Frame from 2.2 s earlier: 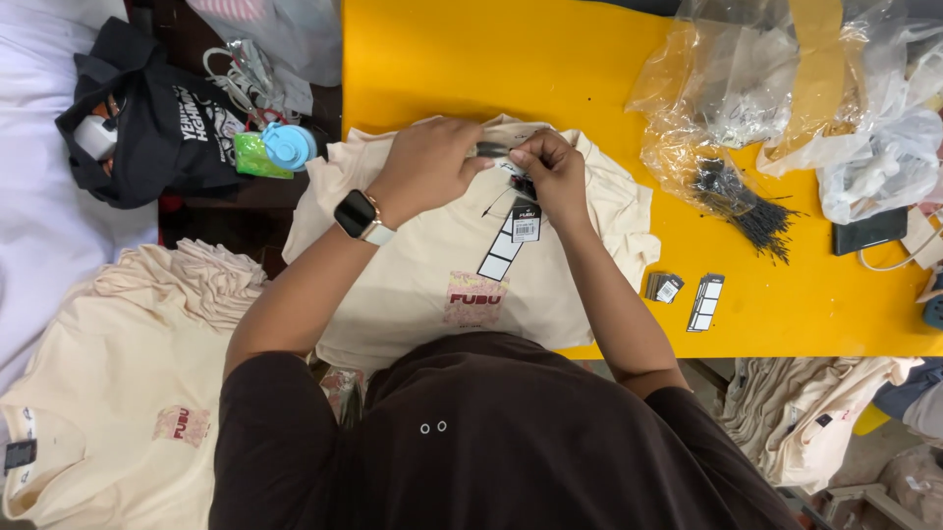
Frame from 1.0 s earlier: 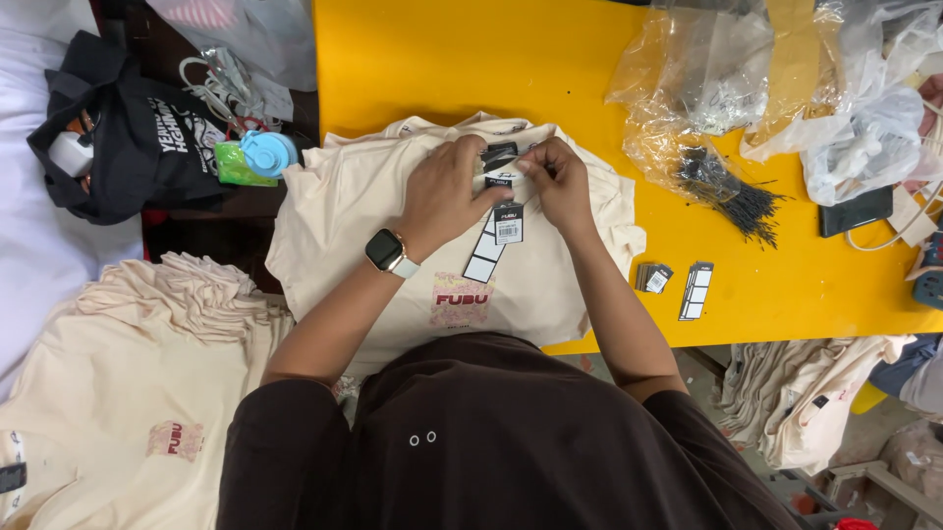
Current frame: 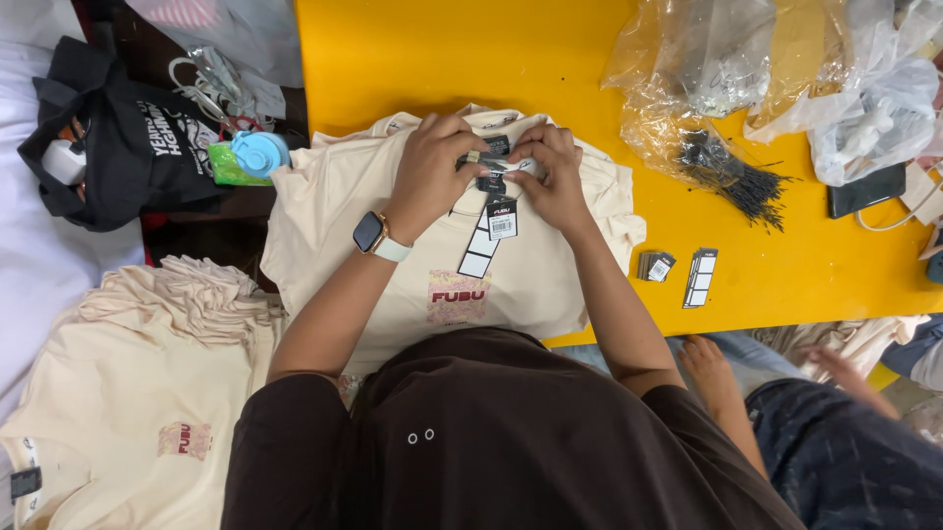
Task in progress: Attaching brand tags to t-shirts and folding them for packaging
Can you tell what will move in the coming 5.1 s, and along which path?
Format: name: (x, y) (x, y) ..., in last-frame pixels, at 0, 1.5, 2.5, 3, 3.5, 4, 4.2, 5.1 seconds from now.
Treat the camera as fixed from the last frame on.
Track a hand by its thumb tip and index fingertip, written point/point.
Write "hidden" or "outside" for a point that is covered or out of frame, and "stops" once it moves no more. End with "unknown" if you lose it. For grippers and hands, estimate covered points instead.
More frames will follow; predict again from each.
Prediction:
cream FUBU t-shirt: (454, 250) (469, 259) (460, 219) (466, 348) (371, 529) outside (421, 439) outside
black thread snips: (483, 153) (364, 22) hidden hidden hidden (374, 42) stops
left hand: (486, 171)/(484, 152) (363, 39)/(359, 16) (305, 279)/(291, 276) (242, 485)/(206, 502) outside outside outside outside
right hand: (500, 173)/(510, 164) (601, 168)/(603, 164) (601, 305)/(604, 305) (801, 311)/(803, 328) (624, 385)/(638, 349) (394, 343)/(409, 349) (453, 352)/(446, 353) (109, 417)/(95, 414)

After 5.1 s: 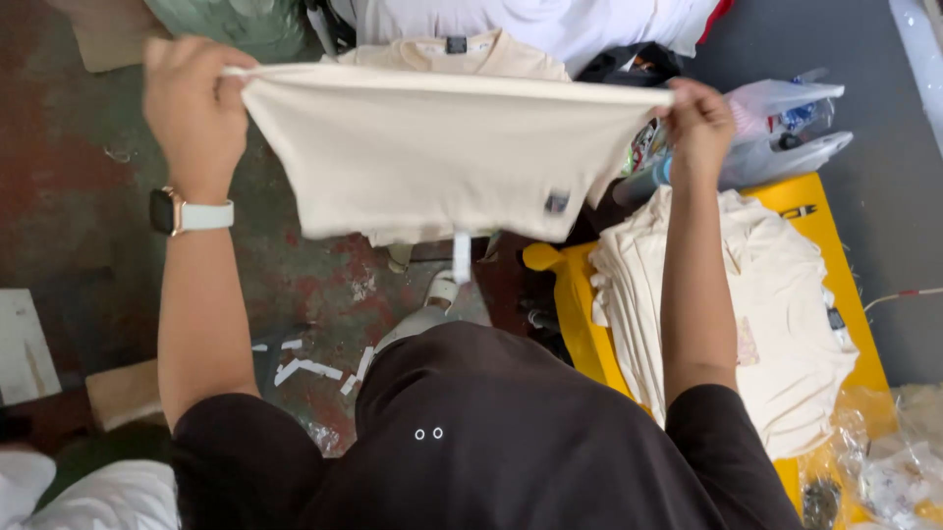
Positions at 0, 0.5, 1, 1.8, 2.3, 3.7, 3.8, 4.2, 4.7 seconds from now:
cream FUBU t-shirt: (442, 150) (454, 121) (458, 139) (446, 112) stops
small black barcode tag: (724, 506) (724, 506) (724, 506) (724, 506) (724, 506) (714, 522) (697, 526) outside outside
left hand: (230, 75)/(252, 72) (327, 185)/(334, 177) (403, 91)/(393, 62) (485, 206)/(491, 187) (622, 421)/(627, 419) (692, 516)/(692, 509) (693, 522)/(695, 517) outside outside
right hand: (677, 95)/(677, 87) (583, 171)/(585, 166) (489, 97)/(495, 62) (525, 277)/(529, 267) (710, 528)/outside outside outside outside outside

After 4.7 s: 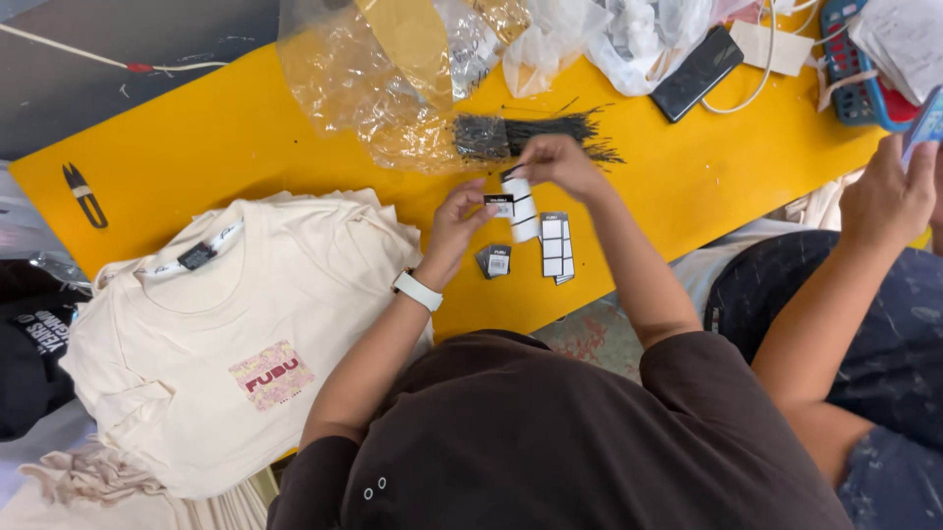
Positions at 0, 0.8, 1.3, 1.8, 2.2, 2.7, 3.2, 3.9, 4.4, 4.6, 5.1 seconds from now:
cream FUBU t-shirt: (250, 339) (250, 339) (250, 339) (250, 339) (250, 339) (250, 339) (250, 339) (250, 339) (272, 323) (276, 327) (262, 323)
small black barcode tag: (500, 206) (463, 262) (435, 303) (407, 363) (346, 355) (345, 375) (323, 392) (267, 374) (237, 308) (262, 323) (262, 323)
long white three-panel tag: (520, 205) hidden hidden (401, 379) (346, 402) (338, 425) (319, 431) (211, 404) (234, 339) (242, 345) (242, 345)
thin black string fastener: hidden hidden (514, 275) (520, 250) (409, 357) (341, 432) (316, 433) (243, 401) (232, 281) (268, 261) (231, 274)
left hand: (497, 209)/(489, 208) (496, 218)/(491, 223) (421, 327)/(439, 319) (398, 386)/(410, 372) (341, 382)/(331, 365) (327, 408)/(316, 399) (303, 440)/(295, 437) (222, 432)/(237, 433) (210, 325)/(197, 312) (193, 284)/(168, 264) (199, 262)/(191, 256)
right hand: (516, 178)/(517, 166) (525, 151)/(516, 155) (557, 270)/(558, 263) (532, 267)/(525, 249) (415, 362)/(417, 355) (345, 431)/(345, 430) (322, 433)/(320, 435) (271, 384)/(257, 378) (229, 212)/(237, 210) (242, 232)/(233, 226) (210, 250)/(213, 247)

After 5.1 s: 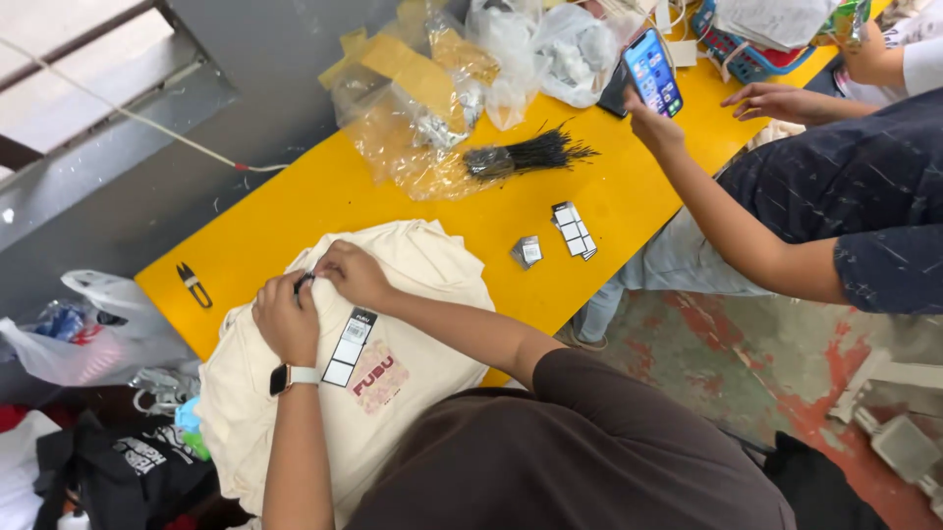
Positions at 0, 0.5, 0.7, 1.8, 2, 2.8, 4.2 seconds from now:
dark touchscreen smartphone: (653, 75) (653, 75) (653, 75) (653, 75) (653, 75) (653, 75) (688, 87)
right hand: (316, 272)/(317, 269) (634, 109)/(662, 89) (671, 81)/(679, 61) (570, 179)/(561, 169) (743, 96)/(753, 75) (715, 95)/(699, 107) (683, 135)/(698, 103)

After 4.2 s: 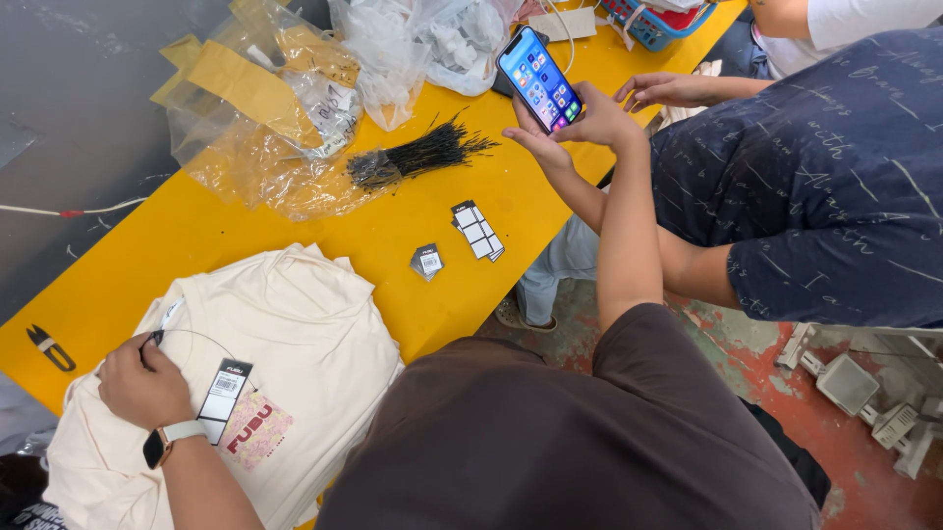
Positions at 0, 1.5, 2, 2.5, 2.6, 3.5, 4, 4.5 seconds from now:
cream FUBU t-shirt: (236, 395) (269, 322) (273, 304) (277, 285) (248, 335) (201, 417) (188, 422) (188, 419)
small black barcode tag: (230, 378) (230, 378) (230, 378) (230, 378) (230, 378) (230, 378) (216, 355) (197, 352)
thin black string fastener: (197, 334) hidden hidden hidden hidden (178, 321) (197, 324) (189, 327)
dark touchscreen smartphone: (539, 81) (576, 74) (601, 38) (605, 57) stops
left hand: (148, 347)/(147, 335) (143, 299)/(139, 288) unknown
right hand: (549, 131)/(565, 93) (551, 93)/(585, 95) (581, 68)/(623, 52) outside outside (164, 317)/(138, 305) (147, 335)/(106, 325) (125, 341)/(116, 332)

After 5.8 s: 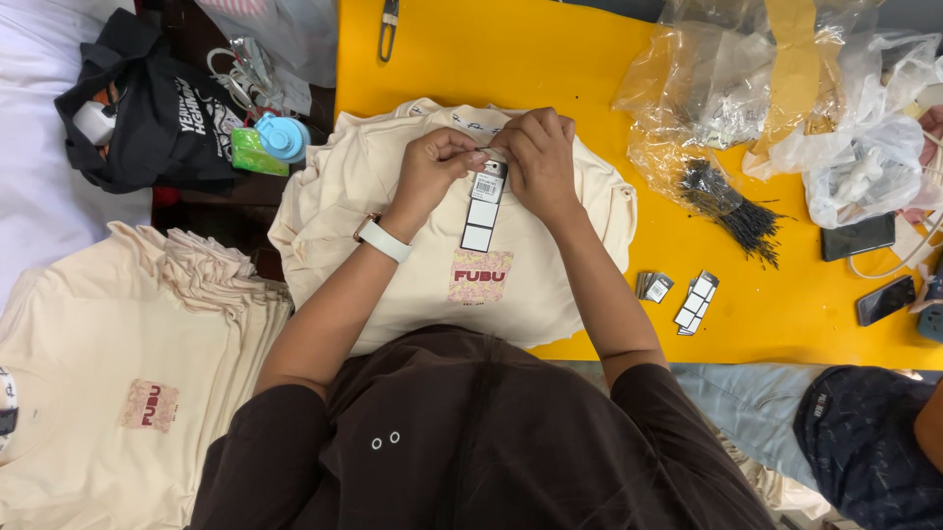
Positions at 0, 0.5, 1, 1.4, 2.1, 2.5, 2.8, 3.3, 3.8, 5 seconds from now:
cream FUBU t-shirt: (460, 238) (460, 238) (461, 234) (465, 234) (463, 242) (465, 241) (465, 242) (468, 242) (475, 250) (478, 258)
black thread snips: (387, 28) (387, 28) (387, 28) (394, 25) (472, 136) (478, 142) (479, 142) (479, 141) (403, 67) hidden
small black barcode tag: (488, 183) (489, 184) (497, 199) (516, 220) stops
long white three-panel tag: (482, 213) (481, 215) (484, 224) (493, 241) stops
thin black string fastener: (488, 152) (485, 153) (491, 161) (503, 195) (503, 195) (503, 195) (503, 195) (503, 195) (503, 195) hidden
left hand: (483, 157)/(479, 145) (480, 154)/(479, 150) (476, 154)/(480, 153) (415, 33)/(376, 16) (473, 146)/(474, 126) (478, 147)/(477, 136) (478, 150)/(478, 134) (477, 149)/(476, 136) (391, 71)/(399, 48) (345, 293)/(331, 283)
right hand: (493, 142)/(495, 146) (488, 146)/(492, 148) (491, 150)/(491, 135) (524, 135)/(517, 139) (498, 162)/(497, 152) (496, 161)/(497, 152) (496, 162)/(498, 153) (498, 163)/(499, 152) (631, 211)/(638, 214) (610, 333)/(605, 326)

